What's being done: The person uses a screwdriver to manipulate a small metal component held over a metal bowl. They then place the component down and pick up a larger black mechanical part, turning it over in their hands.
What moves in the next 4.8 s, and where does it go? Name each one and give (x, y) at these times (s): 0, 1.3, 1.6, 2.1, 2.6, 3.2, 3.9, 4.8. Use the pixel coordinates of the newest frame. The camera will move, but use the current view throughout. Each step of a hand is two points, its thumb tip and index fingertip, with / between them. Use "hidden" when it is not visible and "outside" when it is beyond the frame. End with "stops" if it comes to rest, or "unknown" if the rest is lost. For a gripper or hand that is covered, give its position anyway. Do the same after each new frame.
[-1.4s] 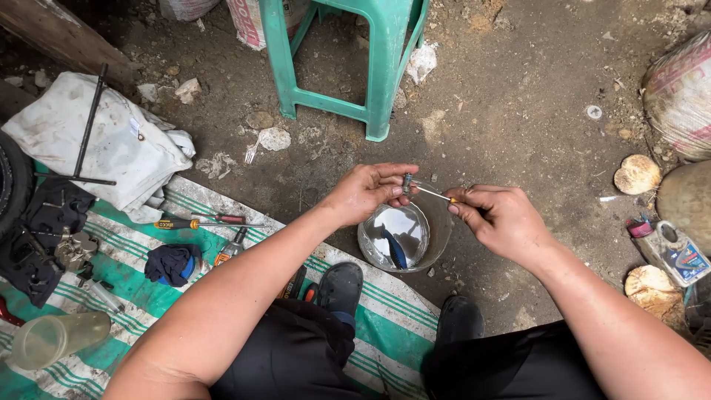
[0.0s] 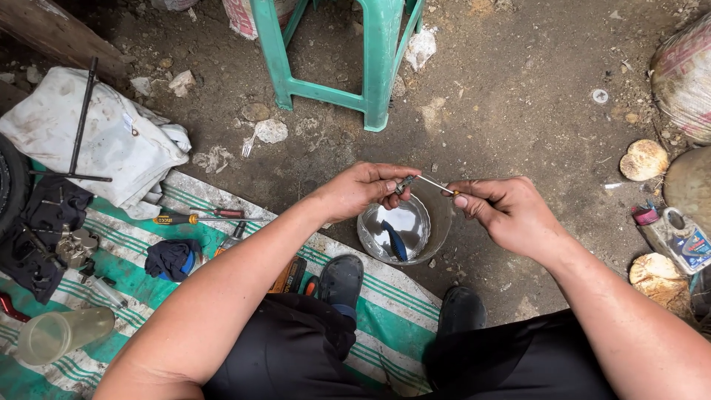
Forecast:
yellow-handled hook pick: (453, 192) (447, 197) (446, 195) (453, 194) (447, 194) (445, 198) (475, 178) (446, 192)
small cylindrical metal component: (404, 184) (406, 183) (405, 181) (405, 172) (407, 175) (408, 176) (396, 158) (409, 167)
left hand: (395, 184)/(417, 173) (397, 184)/(422, 170) (397, 181)/(420, 167) (400, 177)/(418, 156) (405, 180)/(420, 159) (403, 182)/(417, 162) (393, 167)/(406, 143) (404, 175)/(418, 153)
right hand: (457, 200)/(444, 190) (450, 203)/(438, 193) (448, 202)/(436, 191) (454, 199)/(443, 190) (448, 200)/(437, 190) (447, 204)/(439, 195) (478, 187)/(471, 180) (449, 201)/(440, 189)

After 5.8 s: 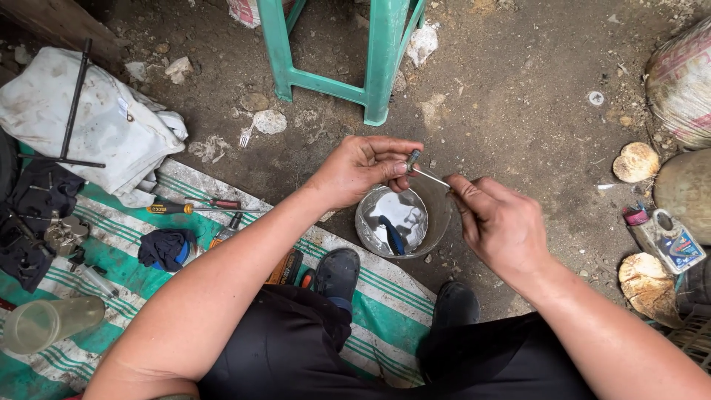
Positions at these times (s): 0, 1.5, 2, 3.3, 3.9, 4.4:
yellow-handled hook pick: (449, 187) (451, 189) (483, 187) (487, 176) (478, 202) (487, 189)
small cylindrical metal component: (412, 161) (420, 181) hidden (420, 203) (446, 218) (449, 207)
left hand: (406, 168)/(420, 147) (422, 189)/(430, 161) (403, 219)/(406, 218) (410, 209)/(420, 206) (445, 224)/(461, 207) (438, 217)/(451, 197)
right hand: (461, 196)/(450, 186) (446, 190)/(441, 184) (490, 196)/(487, 202) (495, 186)/(487, 190) (455, 229)/(456, 215) (457, 218)/(462, 202)

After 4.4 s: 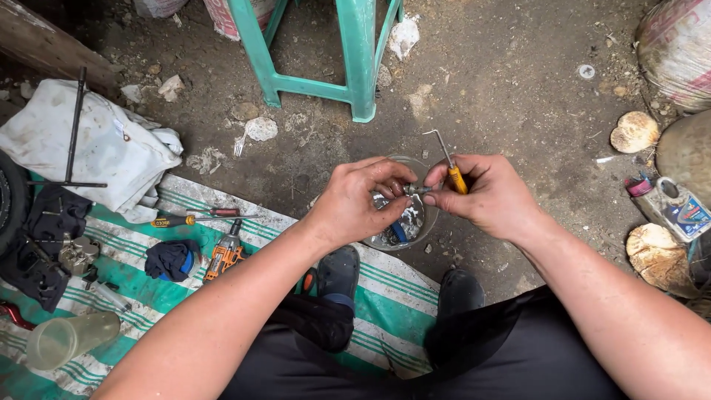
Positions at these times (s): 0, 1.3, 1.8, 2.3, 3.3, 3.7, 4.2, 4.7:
left hand: (404, 200)/(413, 179) (407, 185)/(411, 173) (414, 182)/(421, 168) (409, 191)/(422, 180) (402, 188)/(410, 172) (399, 188)/(407, 175) (397, 190)/(406, 176) (401, 188)/(402, 169)

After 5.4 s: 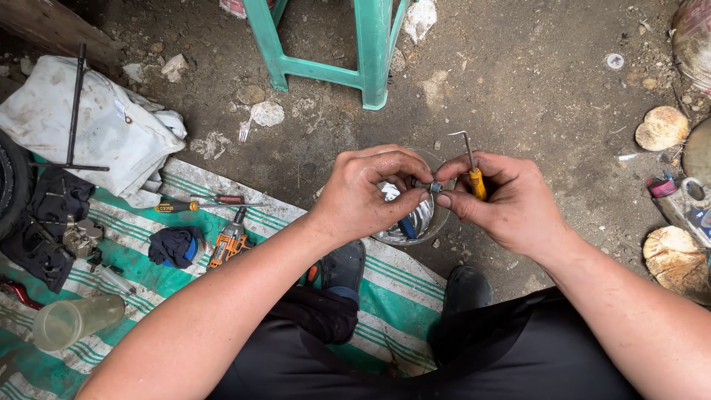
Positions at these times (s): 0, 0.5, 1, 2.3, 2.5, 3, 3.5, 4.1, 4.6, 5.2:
yellow-handled hook pick: (474, 171) (485, 164) (491, 165) (479, 190) (477, 197) (471, 202) (477, 200) (477, 195) (473, 188) (478, 167)
small cylindrical metal component: (429, 187) (439, 185) (444, 194) (431, 184) (430, 186) (429, 188) (432, 184) (430, 185) (422, 179) (413, 171)
left hand: (424, 186)/(430, 178) (427, 189)/(440, 169) (432, 192)/(449, 182) (424, 190)/(431, 166) (424, 194)/(430, 167) (420, 196)/(436, 171) (420, 190)/(432, 165) (422, 193)/(436, 168) (417, 186)/(428, 164) (404, 178)/(417, 157)
right hand: (441, 197)/(440, 179) (448, 199)/(446, 178) (457, 205)/(458, 181) (443, 187)/(443, 181) (439, 188)/(435, 183) (435, 191)/(433, 183) (443, 191)/(436, 181) (442, 188)/(438, 185) (438, 191)/(434, 181) (446, 171)/(442, 164)

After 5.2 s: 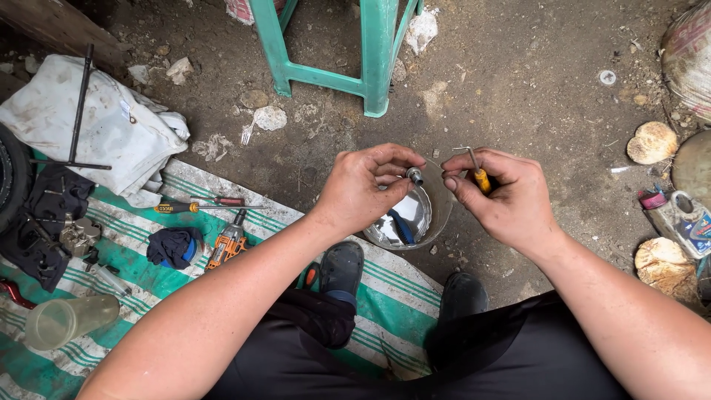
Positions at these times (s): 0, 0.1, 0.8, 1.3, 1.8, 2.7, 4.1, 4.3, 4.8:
yellow-handled hook pick: (479, 173) (476, 173) (474, 169) (456, 172) (457, 174) (457, 171) (447, 183) stops
small cylindrical metal component: (416, 176) (413, 176) (398, 166) (415, 178) (415, 178) (415, 182) (404, 156) stops
left hand: (407, 182)/(420, 162) (406, 183)/(418, 163) (393, 173)/(401, 149) (406, 182)/(420, 165) (406, 185)/(418, 167) (414, 191)/(416, 169) (410, 172)/(395, 160) (411, 175)/(396, 163) (412, 174)/(401, 145)
right hand: (448, 177)/(445, 169) (447, 176)/(442, 171) (451, 177)/(447, 170) (428, 189)/(428, 179) (431, 186)/(431, 181) (429, 185)/(428, 182) (447, 187)/(436, 178) (449, 191)/(439, 178) (445, 194)/(433, 183)

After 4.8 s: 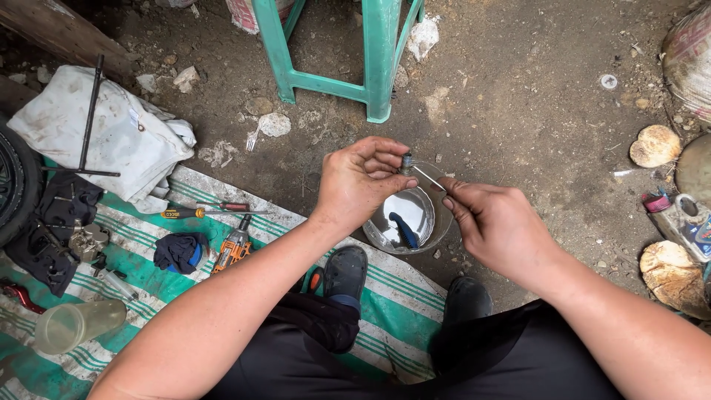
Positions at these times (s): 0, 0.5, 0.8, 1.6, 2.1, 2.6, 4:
right hand: (446, 198)/(435, 186) (443, 204)/(428, 190) (440, 199)/(427, 186) (436, 202)/(423, 183) (444, 209)/(429, 201) (451, 200)/(436, 181) (435, 204)/(415, 203)

